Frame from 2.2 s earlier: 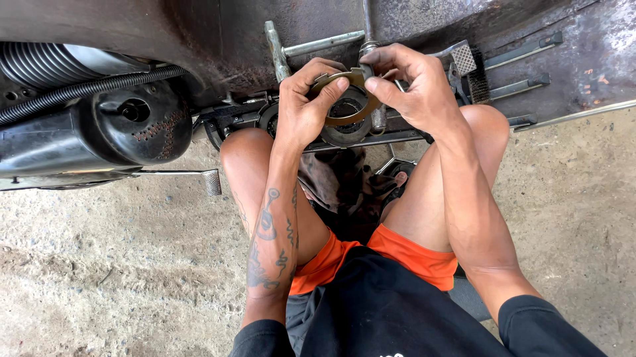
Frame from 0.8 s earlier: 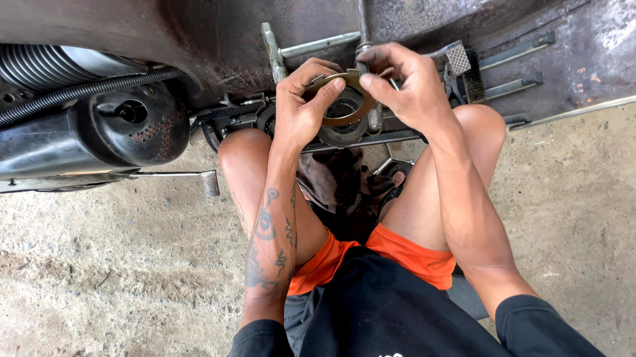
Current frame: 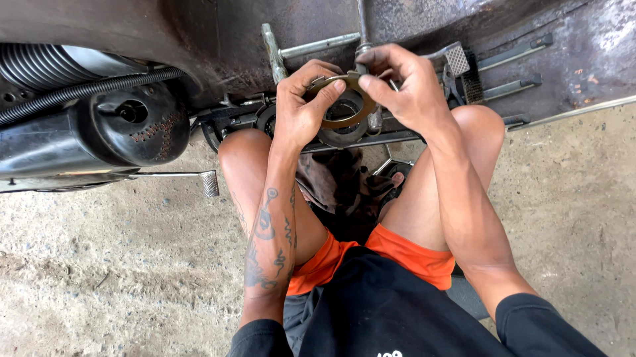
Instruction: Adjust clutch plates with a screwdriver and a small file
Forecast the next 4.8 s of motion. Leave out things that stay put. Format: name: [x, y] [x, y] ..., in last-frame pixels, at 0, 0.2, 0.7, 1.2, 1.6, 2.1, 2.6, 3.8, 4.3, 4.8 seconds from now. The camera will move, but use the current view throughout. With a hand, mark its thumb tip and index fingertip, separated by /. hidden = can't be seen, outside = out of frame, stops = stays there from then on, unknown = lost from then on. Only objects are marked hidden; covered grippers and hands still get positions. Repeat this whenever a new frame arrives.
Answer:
brass-colored ring clutch plate: [340, 101] [341, 101] [340, 95] [344, 87] [347, 126] [349, 142] [344, 140] [345, 136] [341, 139] [336, 142]
small dark file: [362, 69] [362, 76] [371, 63] [381, 63] [369, 94] [370, 124] [367, 117] [365, 113] hidden hidden
left hand: [343, 82]/[342, 89] [342, 81]/[343, 86] [336, 79]/[339, 81] [323, 70]/[330, 70] [349, 109]/[346, 116] [349, 131]/[354, 128] [348, 131]/[351, 128] [346, 131]/[345, 131] [342, 155]/[334, 161] [341, 131]/[324, 143]
right hand: [364, 81]/[358, 64] [366, 83]/[359, 67] [374, 74]/[371, 54] [382, 75]/[382, 54] [367, 108]/[364, 85] [374, 134]/[366, 112] [368, 129]/[362, 108] [368, 129]/[364, 111] unknown

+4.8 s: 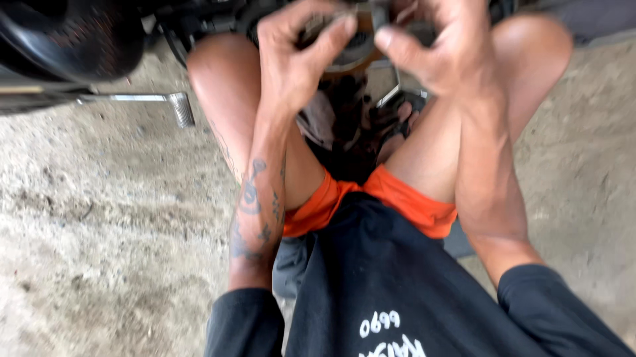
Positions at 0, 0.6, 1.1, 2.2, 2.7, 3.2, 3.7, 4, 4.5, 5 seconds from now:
brass-colored ring clutch plate: [343, 42] [345, 36] [342, 35] [354, 21] outside outside outside outside outside outside
small dark file: hidden [378, 9] [375, 8] outside outside outside outside outside outside outside
left hand: [350, 24]/[326, 43] [355, 22]/[359, 16] [352, 10]/[356, 5] outside outside outside outside outside outside outside

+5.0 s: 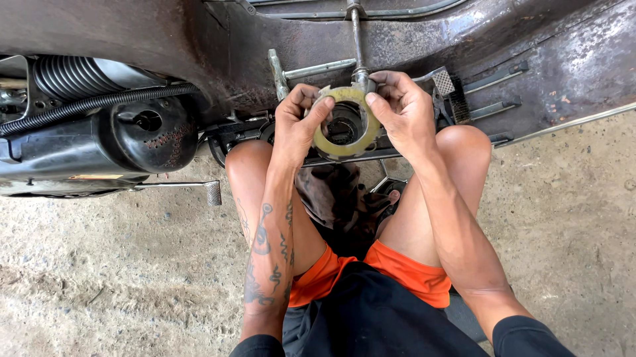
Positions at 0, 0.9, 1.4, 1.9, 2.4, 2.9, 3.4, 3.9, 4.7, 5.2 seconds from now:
brass-colored ring clutch plate: [345, 121] [336, 123] [335, 113] [345, 133] [331, 117] [332, 116] [330, 115] [334, 112] [340, 118] [295, 132]
small dark file: [371, 86] [359, 103] [365, 93] [357, 101] [361, 99] [362, 98] [360, 99] [368, 88] [341, 116] [338, 113]
left hand: [328, 99]/[328, 99] [336, 103]/[343, 102] [329, 99]/[336, 96] [346, 116]/[345, 117] [325, 103]/[329, 102] [323, 102]/[329, 103] [323, 101]/[327, 101] [319, 98]/[322, 104] [319, 92]/[350, 95] [270, 116]/[287, 108]
right hand: [370, 96]/[373, 80] [358, 112]/[360, 91] [364, 104]/[364, 83] [358, 111]/[357, 90] [363, 109]/[360, 90] [362, 108]/[359, 87] [360, 107]/[358, 89] [372, 94]/[370, 79] [342, 121]/[338, 106] [340, 114]/[341, 104]

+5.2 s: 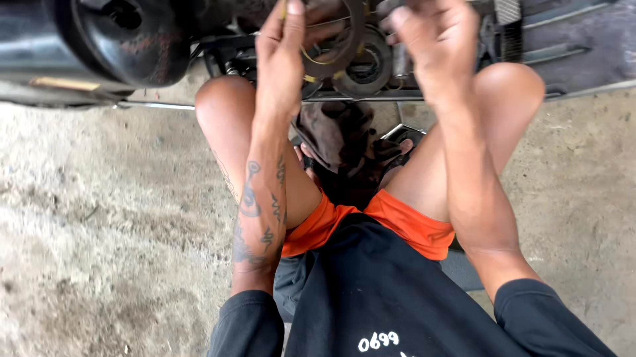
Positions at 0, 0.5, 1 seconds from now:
brass-colored ring clutch plate: [326, 35] [284, 57] [286, 50]
small dark file: [390, 14] [362, 34] [358, 58]
left hand: [297, 3]/outside [236, 14]/[249, 31] [234, 14]/[256, 25]
right hand: [392, 15]/[395, 1] [363, 33]/[352, 20] [354, 60]/[350, 44]

